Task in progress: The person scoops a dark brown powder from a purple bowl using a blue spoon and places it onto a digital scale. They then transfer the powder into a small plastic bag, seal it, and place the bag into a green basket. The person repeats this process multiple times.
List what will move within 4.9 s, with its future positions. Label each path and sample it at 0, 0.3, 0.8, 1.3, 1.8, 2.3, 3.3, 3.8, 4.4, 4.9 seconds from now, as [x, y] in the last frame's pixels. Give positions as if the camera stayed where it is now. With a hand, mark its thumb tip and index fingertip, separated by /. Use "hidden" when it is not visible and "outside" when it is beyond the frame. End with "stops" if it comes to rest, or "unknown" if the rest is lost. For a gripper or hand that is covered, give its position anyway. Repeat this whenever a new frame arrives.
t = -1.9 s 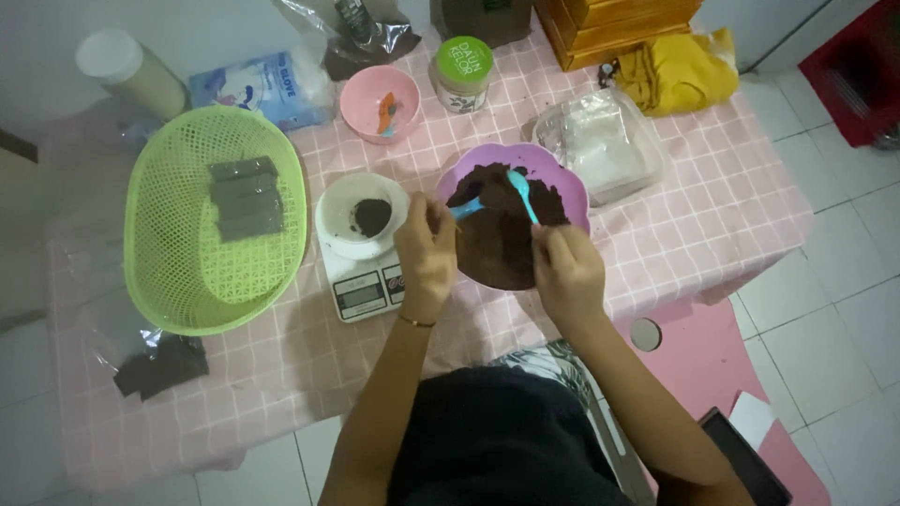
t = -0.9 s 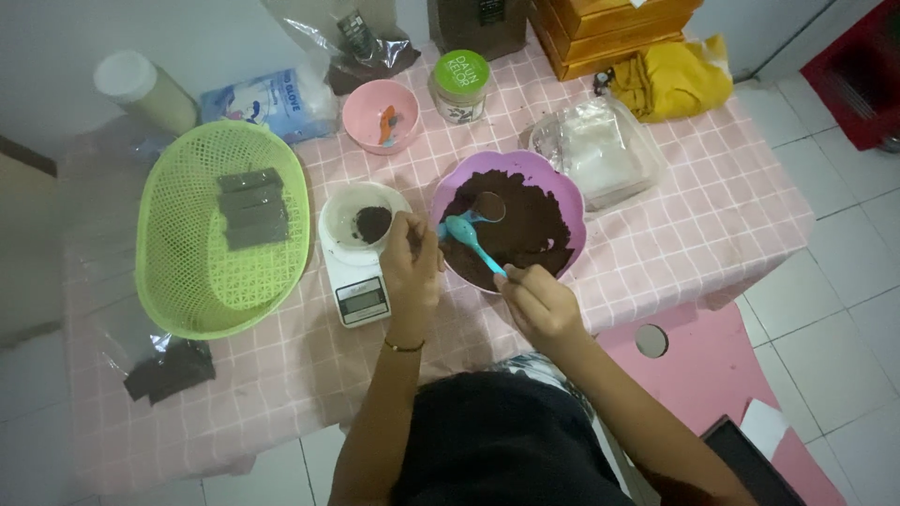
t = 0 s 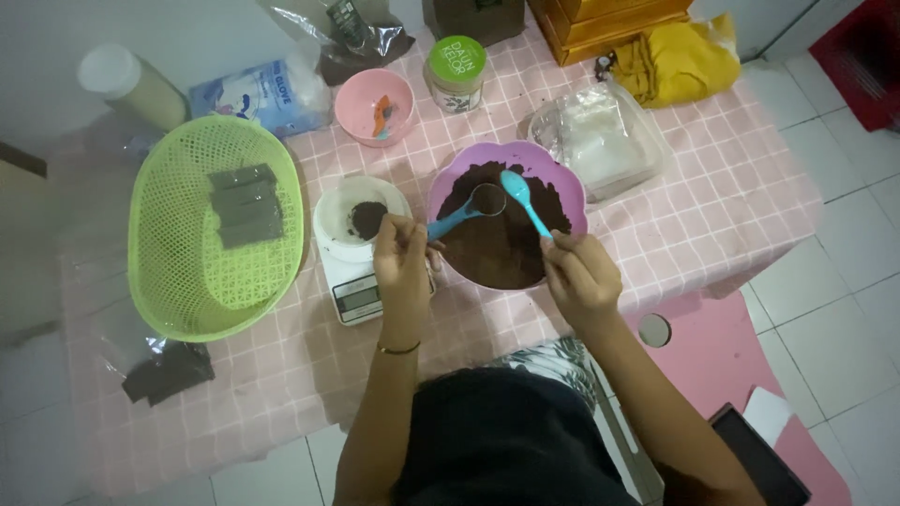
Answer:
blue measuring scoop: [463, 214] [458, 224] [396, 215] [345, 212] [351, 200] [442, 208] [446, 206] [446, 215] [446, 225] [439, 216]
turquoise plastic spoon: [529, 207] [494, 231] [501, 207] [448, 217] [506, 186] [521, 204] [500, 199] [481, 217] [473, 230] [489, 217]
left hand: [420, 225]/[415, 244] [425, 227]/[422, 244] [361, 238]/[365, 249] [354, 252]/[357, 257] [332, 231]/[324, 243] [428, 209]/[422, 216] [409, 212]/[410, 221] [414, 222]/[410, 233] [417, 228]/[416, 239] [400, 230]/[397, 243]
right hand: [541, 243]/[544, 254] [518, 266]/[520, 273] [517, 241]/[524, 255] [473, 249]/[479, 263] [525, 208]/[529, 223] [530, 216]/[533, 213] [521, 228]/[519, 233] [506, 250]/[506, 253] [494, 264]/[494, 267] [505, 258]/[506, 262]

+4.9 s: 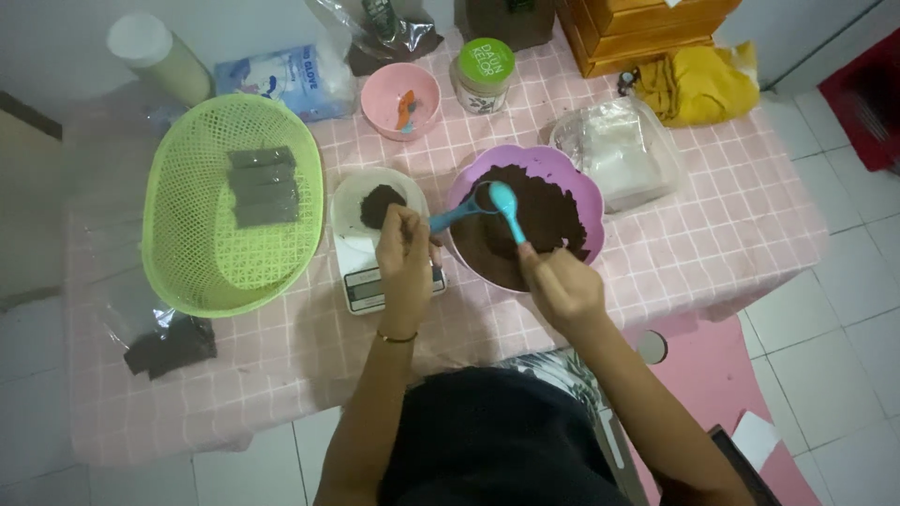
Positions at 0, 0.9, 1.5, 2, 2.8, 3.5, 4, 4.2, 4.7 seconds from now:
blue measuring scoop: [461, 211] [361, 187] [393, 179] [492, 204] [481, 220] [480, 216] stops
turquoise plastic spoon: [512, 216] [511, 193] [563, 198] [556, 214] [531, 213] [541, 226] [532, 208] [530, 209] [524, 215]
left hand: [421, 222]/[418, 235] [350, 216]/[339, 218] [370, 197]/[363, 223] [495, 223]/[495, 226] [467, 227]/[468, 236] [458, 226]/[456, 232] [452, 223]/[454, 239] [442, 217]/[445, 237] [445, 226]/[446, 240]
right hand: [525, 257]/[525, 262] [523, 220]/[531, 242] [569, 214]/[575, 224] [562, 229]/[567, 229] [543, 227]/[548, 229] [548, 234]/[553, 237] [544, 229]/[548, 232] [543, 230]/[547, 234] [538, 237]/[541, 237]

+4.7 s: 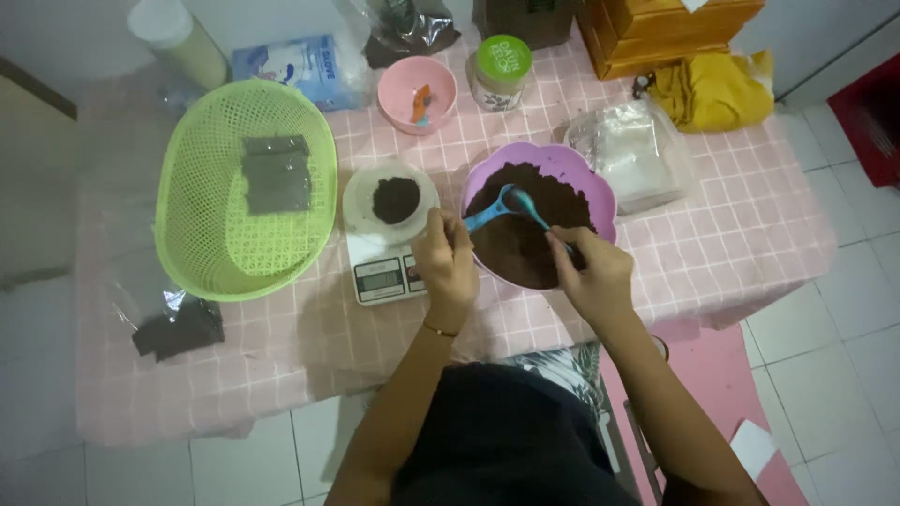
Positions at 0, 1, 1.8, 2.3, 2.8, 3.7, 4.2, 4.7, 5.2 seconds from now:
turquoise plastic spoon: [536, 215] [548, 224] [552, 229] [566, 210] [556, 222] [558, 208] [562, 203] [533, 239] [535, 218]
right hand: [549, 238]/[552, 237] [562, 232]/[565, 232] [562, 238]/[571, 234] [589, 220]/[594, 224] [566, 231]/[576, 235] [579, 227]/[583, 227] [579, 230]/[584, 231] [549, 244]/[550, 243] [567, 247]/[557, 247]

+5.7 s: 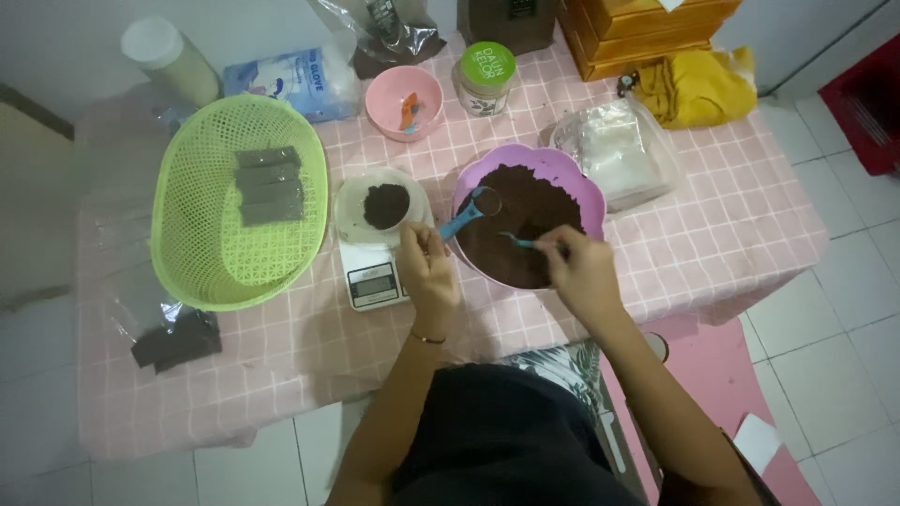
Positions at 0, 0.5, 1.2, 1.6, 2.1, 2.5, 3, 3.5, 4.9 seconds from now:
blue measuring scoop: [468, 214] [480, 222] [472, 220] [479, 223] [479, 220] [475, 220] [463, 214] [375, 213] [335, 205]
turquoise plastic spoon: [525, 243] [524, 216] [541, 227] [532, 211] [543, 205] [544, 222] [549, 203] [446, 179] [373, 177]
left hand: [428, 232]/[431, 248] [442, 235]/[442, 250] [432, 237]/[433, 253] [441, 238]/[441, 254] [440, 237]/[440, 252] [436, 235]/[438, 252] [423, 231]/[422, 248] [335, 236]/[339, 250] [293, 227]/[306, 246]
right hand: [539, 245]/[543, 246] [548, 241]/[547, 248] [563, 232]/[562, 233] [552, 238]/[552, 236] [562, 228]/[566, 228] [556, 232]/[561, 234] [566, 221]/[567, 226] [475, 176]/[474, 181] [404, 165]/[393, 168]

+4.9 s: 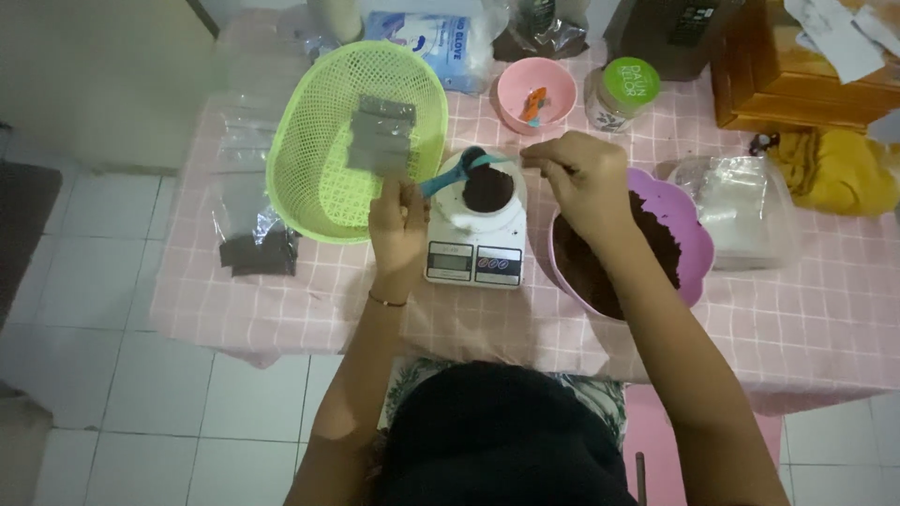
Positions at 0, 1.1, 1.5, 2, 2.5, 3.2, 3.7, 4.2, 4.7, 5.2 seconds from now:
blue measuring scoop: [453, 174] [451, 173] [456, 167] [458, 165] [457, 167] [457, 165] [457, 166] [463, 154] [461, 158] [465, 164]
turquoise plastic spoon: [501, 159] [502, 139] [508, 131] [511, 136] [503, 136] [502, 133] [502, 137] [510, 121] [508, 126] [516, 131]
left hand: [407, 183]/[414, 205] [407, 188]/[409, 203] [408, 184]/[415, 197] [412, 185]/[418, 197] [410, 185]/[415, 199] [417, 183]/[423, 197] [414, 183]/[421, 201] [420, 174]/[424, 187] [420, 181]/[424, 191] [418, 184]/[425, 195]
right hand: [535, 157]/[525, 156] [537, 143]/[531, 144] [547, 129]/[533, 129] [546, 141]/[535, 136] [532, 134]/[524, 131] [529, 126]/[523, 123] [526, 134]/[523, 130] [535, 121]/[532, 114] [532, 126]/[528, 119] [547, 130]/[541, 125]

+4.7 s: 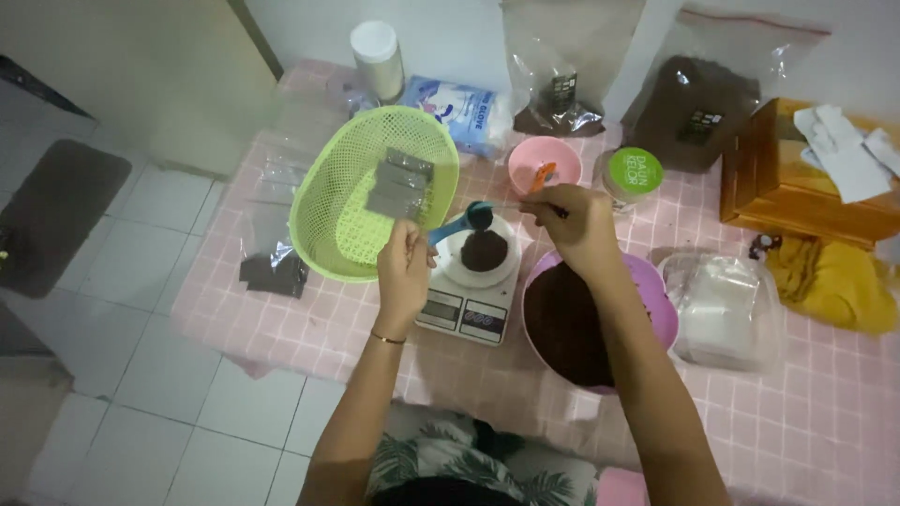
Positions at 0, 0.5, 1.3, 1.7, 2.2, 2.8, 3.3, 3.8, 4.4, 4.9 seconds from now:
blue measuring scoop: [458, 225] [461, 230] [449, 233] [456, 235] [500, 239] [471, 240] [535, 265] [585, 297] [582, 284] [574, 296]
turquoise plastic spoon: [502, 205] [508, 210] [499, 219] [510, 218] [565, 225] [553, 220] [637, 288] [635, 317] [627, 303] [618, 307]
left hand: [419, 239]/[420, 249] [416, 241]/[420, 253] [411, 244]/[409, 260] [414, 242]/[414, 258] [454, 241]/[448, 259] [423, 245]/[424, 261] [493, 259]/[485, 274] [581, 311]/[571, 315] [568, 297]/[567, 305] [560, 333]/[563, 322]
right hand: [524, 208]/[520, 202] [536, 214]/[531, 209] [517, 223]/[513, 219] [534, 223]/[534, 217] [607, 227]/[595, 225] [584, 221]/[583, 221] [661, 296]/[670, 299] [647, 330]/[651, 325] [627, 316]/[632, 318] [630, 309]/[633, 315]

